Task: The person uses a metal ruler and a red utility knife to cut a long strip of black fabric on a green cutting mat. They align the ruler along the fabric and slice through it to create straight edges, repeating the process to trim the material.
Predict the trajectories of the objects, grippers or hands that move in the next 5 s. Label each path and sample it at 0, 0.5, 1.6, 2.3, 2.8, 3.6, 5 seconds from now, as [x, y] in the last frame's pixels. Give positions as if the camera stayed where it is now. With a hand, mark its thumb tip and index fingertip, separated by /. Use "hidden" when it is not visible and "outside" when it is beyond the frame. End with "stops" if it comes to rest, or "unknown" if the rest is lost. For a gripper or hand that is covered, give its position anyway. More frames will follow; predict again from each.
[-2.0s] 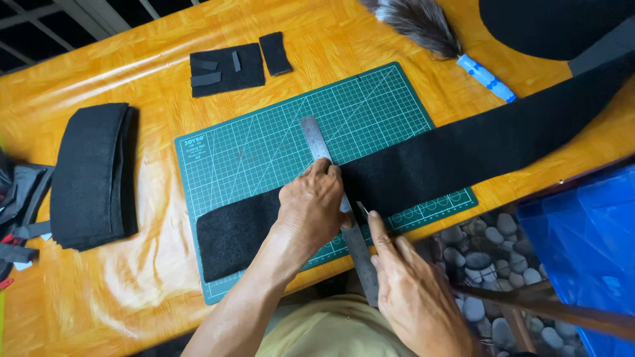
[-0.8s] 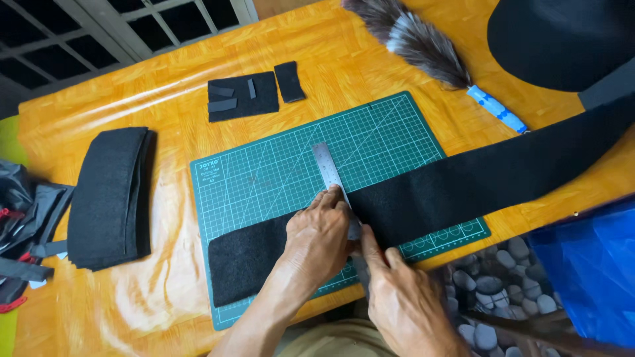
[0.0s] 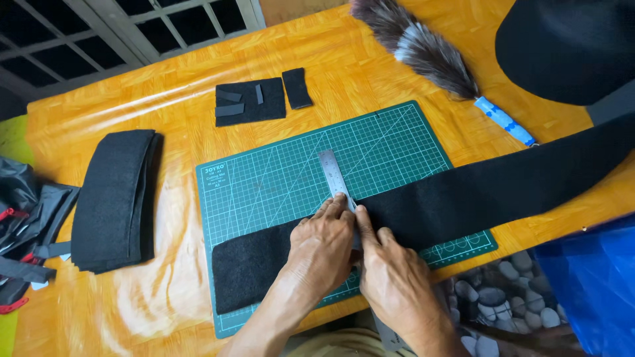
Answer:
red utility knife: [355, 208] [374, 251] [384, 238] [382, 224] [358, 211] [388, 278] [392, 279]
right hand: [365, 252]/[361, 204] [386, 310]/[380, 252] [390, 263]/[387, 217] [383, 248]/[386, 207] [375, 258]/[364, 209] [395, 338]/[391, 273] [400, 336]/[394, 275]

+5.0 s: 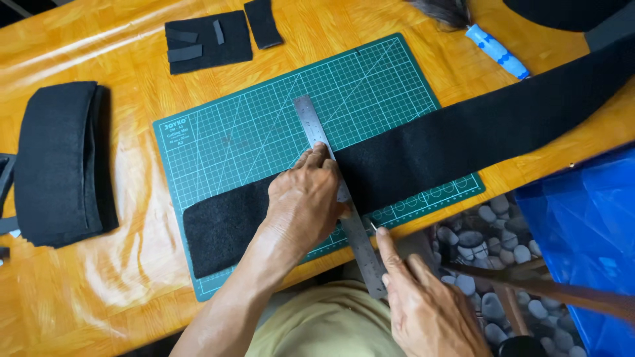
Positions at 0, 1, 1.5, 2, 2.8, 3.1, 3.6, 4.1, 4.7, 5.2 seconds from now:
red utility knife: [377, 230] [365, 214] [384, 251] [370, 207] [367, 214] [363, 211] [364, 207] [362, 209] [366, 222] [381, 212]
right hand: [386, 285]/[379, 226] [375, 269]/[367, 210] [376, 288]/[370, 226] [380, 257]/[374, 202] [374, 265]/[369, 208] [371, 264]/[366, 209] [369, 258]/[367, 204] [366, 260]/[365, 206] [377, 278]/[370, 220] [393, 264]/[383, 209]

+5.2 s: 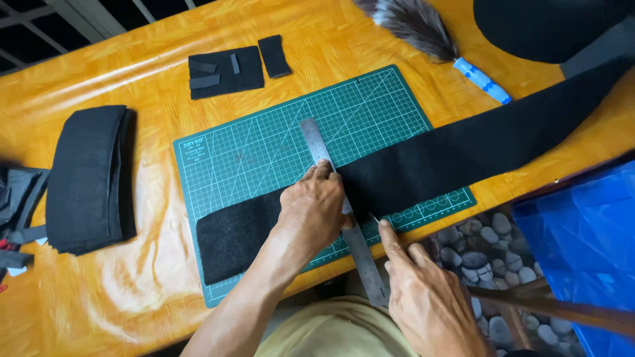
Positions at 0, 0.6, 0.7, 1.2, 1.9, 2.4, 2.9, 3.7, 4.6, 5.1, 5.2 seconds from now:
red utility knife: [378, 222] [367, 219] [367, 220] [363, 226] [361, 223] [370, 240] [402, 223] [360, 225] [360, 225] [373, 255] [364, 239]
left hand: [353, 225]/[335, 182] [349, 227]/[333, 175] [350, 228]/[333, 179] [355, 224]/[333, 176] [349, 225]/[335, 182] [346, 220]/[335, 180] [348, 227]/[334, 184] [352, 226]/[334, 180] [346, 220]/[335, 179] [338, 207]/[336, 189] [334, 205]/[334, 186]
right hand: [390, 270]/[380, 219] [375, 270]/[367, 218] [373, 272]/[368, 221] [366, 273]/[363, 222] [366, 272]/[363, 222] [376, 296]/[373, 238] [400, 264]/[405, 208] [364, 274]/[364, 223] [365, 273]/[363, 224] [369, 285]/[365, 234] [373, 295]/[368, 239]

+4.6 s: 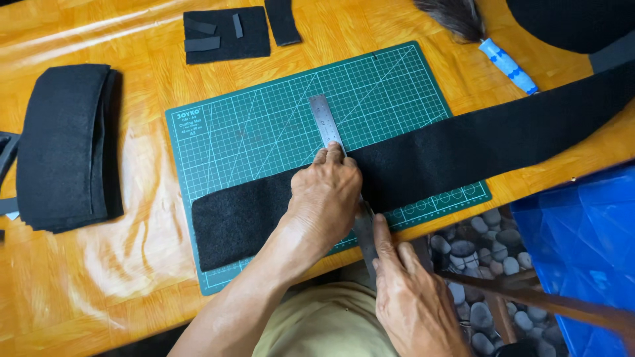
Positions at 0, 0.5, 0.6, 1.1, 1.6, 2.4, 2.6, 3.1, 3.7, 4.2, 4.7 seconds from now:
red utility knife: [374, 215] [386, 248] [376, 230] [394, 216] [384, 219] [380, 213] [375, 216] [372, 219] [400, 209] [406, 210] [400, 218]
left hand: [355, 208]/[346, 164] [348, 194]/[347, 174] [343, 192]/[345, 172] [361, 214]/[345, 173] [361, 215]/[345, 172] [354, 206]/[345, 175] [351, 202]/[343, 174] [356, 200]/[346, 172] [362, 214]/[345, 174] stops
right hand: [376, 267]/[377, 214] [380, 279]/[378, 225] [384, 289]/[380, 231] [403, 268]/[399, 214] [387, 270]/[387, 215] [382, 265]/[383, 211] [377, 266]/[379, 214] [386, 274]/[377, 221] [413, 265]/[404, 204] [414, 262]/[411, 206] [401, 253]/[405, 200]

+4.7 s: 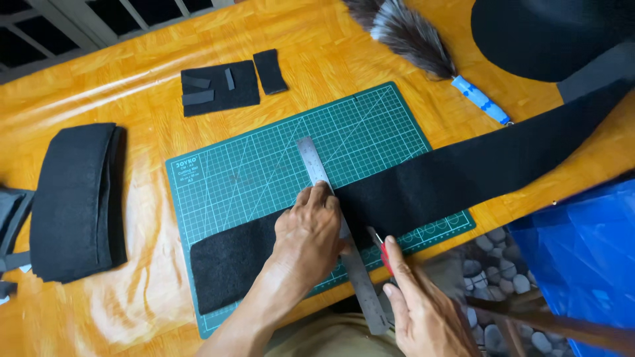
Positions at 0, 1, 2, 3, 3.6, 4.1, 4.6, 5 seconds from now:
red utility knife: [384, 254] [398, 193] [375, 195] [349, 204] [338, 204] [348, 224] [345, 200] [337, 200]
left hand: [348, 249]/[331, 210] [345, 251]/[330, 195] [342, 245]/[330, 225] [342, 244]/[330, 214] [332, 239]/[328, 211] [341, 243]/[332, 219] [344, 248]/[328, 208] [336, 247]/[329, 217]
right hand: [387, 288]/[387, 236] [387, 216]/[410, 174] [339, 239]/[391, 175] [350, 239]/[354, 191] [350, 242]/[345, 196] [361, 269]/[352, 220] [353, 239]/[349, 192] [340, 243]/[343, 195]

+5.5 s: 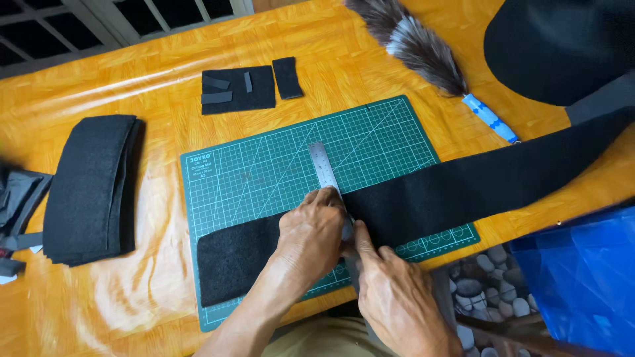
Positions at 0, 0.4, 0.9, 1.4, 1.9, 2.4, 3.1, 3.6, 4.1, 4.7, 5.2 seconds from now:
red utility knife: [354, 224] [361, 201] [352, 202] [345, 201] [354, 202] [346, 202] [352, 222] [372, 263] [356, 200] [358, 232] [384, 236]
right hand: [364, 267]/[358, 221] [364, 238]/[364, 193] [349, 243]/[356, 197] [345, 244]/[350, 199] [358, 245]/[358, 197] [346, 244]/[350, 198] [360, 268]/[356, 219] [380, 313]/[375, 258] [358, 237]/[360, 194] [369, 278]/[362, 230] [385, 282]/[386, 225]

